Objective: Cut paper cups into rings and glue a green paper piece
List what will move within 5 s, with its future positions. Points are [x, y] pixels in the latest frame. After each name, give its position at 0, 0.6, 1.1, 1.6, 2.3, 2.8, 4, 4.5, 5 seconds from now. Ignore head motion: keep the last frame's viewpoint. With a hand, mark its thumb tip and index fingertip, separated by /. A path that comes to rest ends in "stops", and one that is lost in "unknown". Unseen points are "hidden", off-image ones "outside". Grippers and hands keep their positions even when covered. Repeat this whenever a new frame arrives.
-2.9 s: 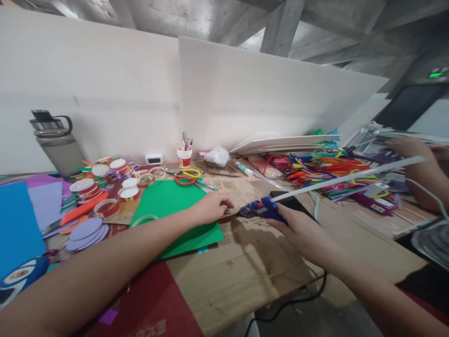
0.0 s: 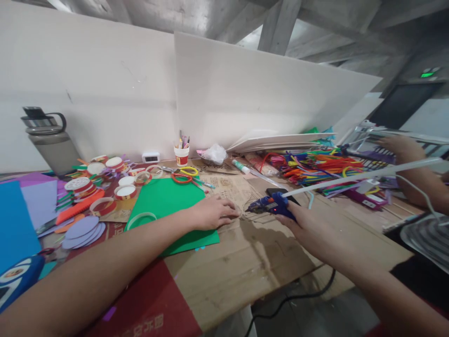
blue hot glue gun: [272, 203] [248, 178] [240, 181] [241, 187] stops
green paper sheet: [170, 204] [170, 204] [170, 204] [170, 204] [170, 204] [170, 204] [159, 186] [151, 189] [159, 205]
left hand: [234, 221]/[242, 218] [242, 249]/[240, 216] [244, 254]/[240, 223] [240, 248]/[232, 234] [219, 212]/[211, 219] [212, 205]/[213, 206] [191, 203]/[204, 200] [190, 214]/[195, 203] [229, 258]/[215, 246]
right hand: [277, 212]/[275, 210] [250, 184]/[249, 187] [240, 183]/[243, 183] [237, 205]/[236, 213] [233, 230]/[219, 224] [220, 206]/[215, 214] [210, 176]/[206, 185] [209, 225]/[207, 221] [210, 215]/[209, 218]

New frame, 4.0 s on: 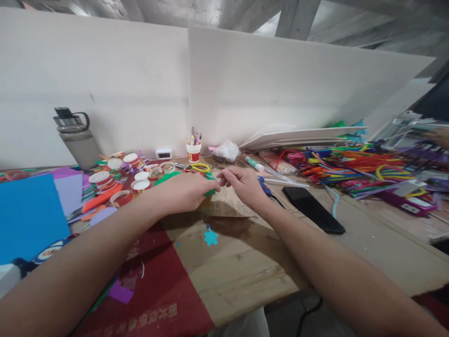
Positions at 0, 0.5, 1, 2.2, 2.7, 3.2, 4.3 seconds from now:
blue hot glue gun: [262, 183] [262, 183] [262, 183] [255, 176] [249, 198] [197, 208] [200, 210]
green paper sheet: [172, 179] [165, 183] [171, 198] [175, 186] [173, 180] [176, 174] [176, 175]
brown cardboard piece: [228, 202] [228, 202] [228, 202] [229, 199] [218, 200] [229, 187] [230, 188]
left hand: [203, 197]/[216, 195] [202, 208]/[207, 197] [243, 254]/[228, 241] [189, 211]/[196, 213] [184, 210]/[185, 213] [184, 205]/[188, 209] [189, 205]/[194, 208]
right hand: [223, 171]/[218, 180] [221, 220]/[218, 216] [222, 210]/[220, 213] [256, 186]/[254, 185] [259, 216]/[251, 204] [215, 221]/[213, 214] [218, 219]/[214, 214]

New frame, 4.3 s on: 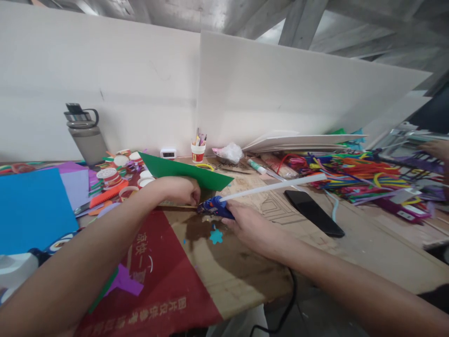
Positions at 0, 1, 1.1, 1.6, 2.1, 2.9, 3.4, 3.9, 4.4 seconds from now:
blue hot glue gun: [214, 207] [216, 209] [217, 209] [217, 206] [229, 207] [229, 208] [192, 206] [173, 204] [175, 206]
green paper sheet: [185, 173] [174, 177] [174, 177] [178, 177] [180, 178] [186, 169] stops
brown cardboard piece: [237, 188] [241, 186] [241, 186] [237, 187] [236, 188] [236, 189] [237, 198] stops
left hand: [196, 203]/[200, 207] [236, 202]/[234, 209] [237, 192]/[238, 204] [219, 187]/[208, 199] [221, 194]/[206, 209] [197, 193]/[184, 199] [190, 193]/[181, 196] [187, 196]/[178, 198] [187, 189]/[179, 197]
right hand: [224, 218]/[220, 213] [224, 218]/[216, 211] [225, 218]/[217, 210] [226, 217]/[223, 211] [240, 219]/[235, 214] [240, 219]/[236, 216] [204, 218]/[199, 214] [183, 215]/[179, 207] [186, 217]/[181, 208]

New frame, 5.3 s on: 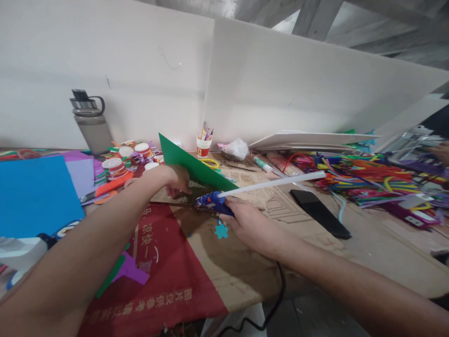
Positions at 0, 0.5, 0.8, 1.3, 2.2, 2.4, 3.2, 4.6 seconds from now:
blue hot glue gun: [214, 201] [220, 203] [229, 204] [251, 203] [259, 182] stops
green paper sheet: [193, 167] [192, 167] [191, 170] [196, 173] [196, 175] [196, 176] stops
brown cardboard piece: [242, 184] [242, 185] [242, 185] [235, 190] [235, 197] [234, 192] [236, 197] [236, 197]
left hand: [193, 196]/[181, 197] [192, 201]/[184, 199] [192, 206]/[185, 201] [189, 209]/[184, 198] [189, 212]/[185, 197] [189, 211]/[185, 196] [177, 211]/[178, 197] [170, 212]/[175, 198]
right hand: [222, 213]/[217, 208] [228, 214]/[224, 209] [237, 216]/[233, 213] [259, 217]/[254, 211] [255, 186]/[254, 187] [230, 217]/[225, 219] [216, 221]/[207, 209] [220, 222]/[214, 211]

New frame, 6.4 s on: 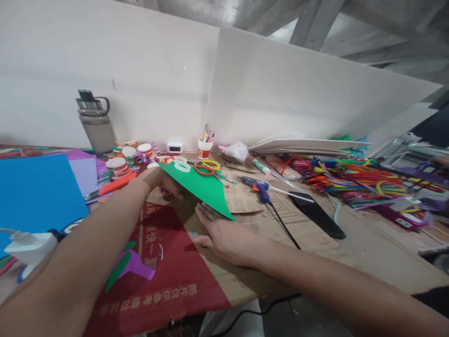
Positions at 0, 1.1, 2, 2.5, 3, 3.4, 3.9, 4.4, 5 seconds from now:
blue hot glue gun: [258, 186] [269, 179] [304, 204] [287, 207] [285, 208] [282, 208] [259, 208] [243, 206] [245, 208]
green paper sheet: [200, 185] [196, 176] stops
brown cardboard piece: [241, 198] [247, 193] [249, 191] [248, 192] [247, 192] [248, 193] [246, 190] stops
left hand: [186, 198]/[176, 193] [237, 210]/[239, 213] [239, 208]/[237, 212] [239, 208]/[238, 212] [238, 208]/[238, 212] [236, 203]/[233, 208] [230, 202]/[234, 205] [228, 201]/[232, 205] [232, 197]/[229, 202]
right hand: [191, 240]/[196, 208] [278, 189]/[274, 192] [304, 223]/[298, 220] [289, 217]/[286, 215] unknown

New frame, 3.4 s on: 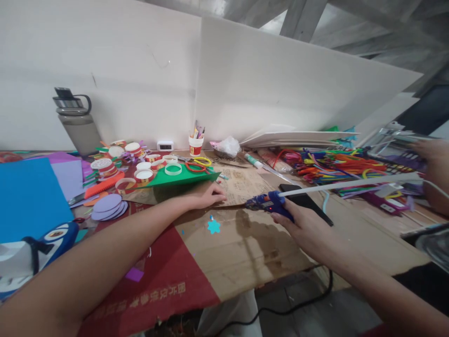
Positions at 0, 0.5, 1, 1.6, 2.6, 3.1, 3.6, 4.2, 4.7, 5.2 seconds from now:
blue hot glue gun: [271, 202] [247, 203] [231, 202] [234, 204] [252, 205] [273, 202] [276, 201] [281, 198] [258, 175] [244, 174]
left hand: [226, 199]/[224, 205] [221, 199]/[225, 202] [218, 198]/[223, 202] [222, 194]/[220, 199] [221, 201]/[225, 201] [222, 205]/[226, 204] [224, 205]/[228, 207] [226, 214]/[231, 212] [227, 217]/[231, 214] [229, 220]/[234, 212]
right hand: [272, 211]/[269, 207] [252, 212]/[247, 207] [236, 211]/[233, 209] [239, 213]/[237, 212] [257, 213]/[254, 212] [275, 210]/[273, 205] [279, 208]/[275, 204] [284, 206]/[284, 214] [258, 178]/[260, 181] [250, 175]/[250, 177]

